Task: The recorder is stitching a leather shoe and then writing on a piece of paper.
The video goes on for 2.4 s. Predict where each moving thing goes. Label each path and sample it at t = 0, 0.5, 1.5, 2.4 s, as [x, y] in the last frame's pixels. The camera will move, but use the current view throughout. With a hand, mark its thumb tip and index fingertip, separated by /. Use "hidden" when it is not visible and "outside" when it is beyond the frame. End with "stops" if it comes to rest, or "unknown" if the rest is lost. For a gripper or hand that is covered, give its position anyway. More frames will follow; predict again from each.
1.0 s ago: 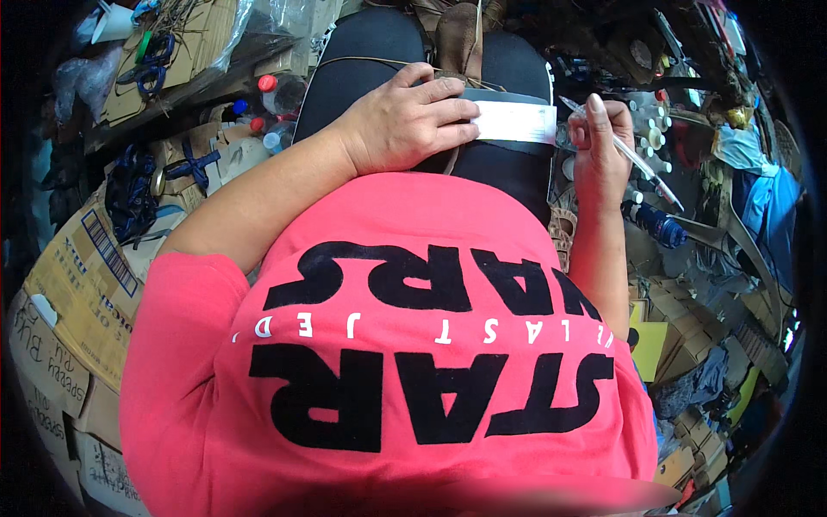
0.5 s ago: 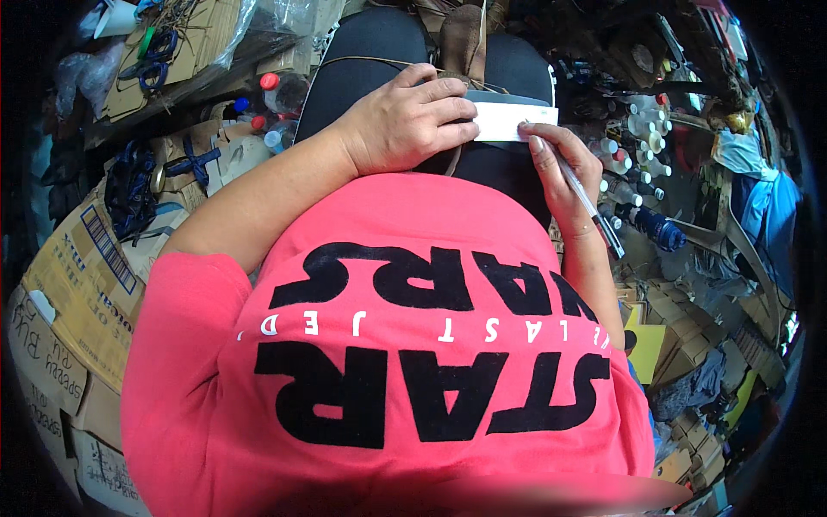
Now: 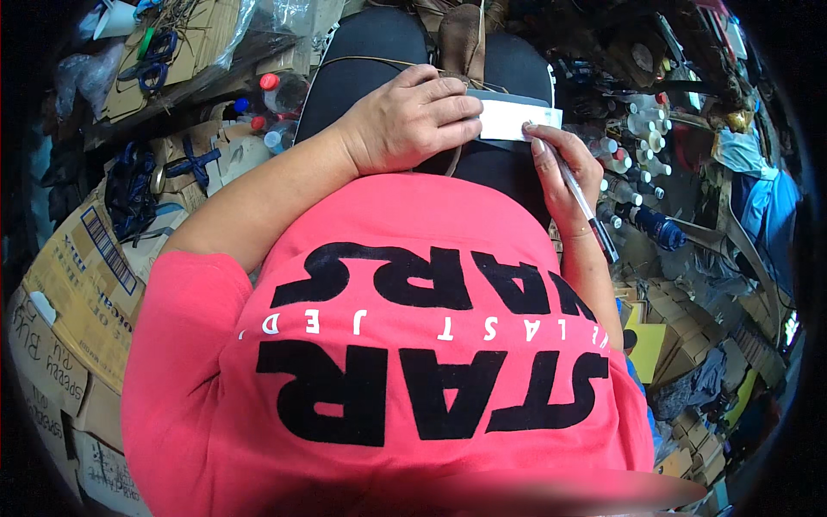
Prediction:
clear ballpoint pen: [578, 194] [587, 182] [592, 153] [592, 155]
right hand: [536, 144]/[533, 132] [545, 136]/[541, 124] [535, 111]/[547, 128] [528, 112]/[540, 125]

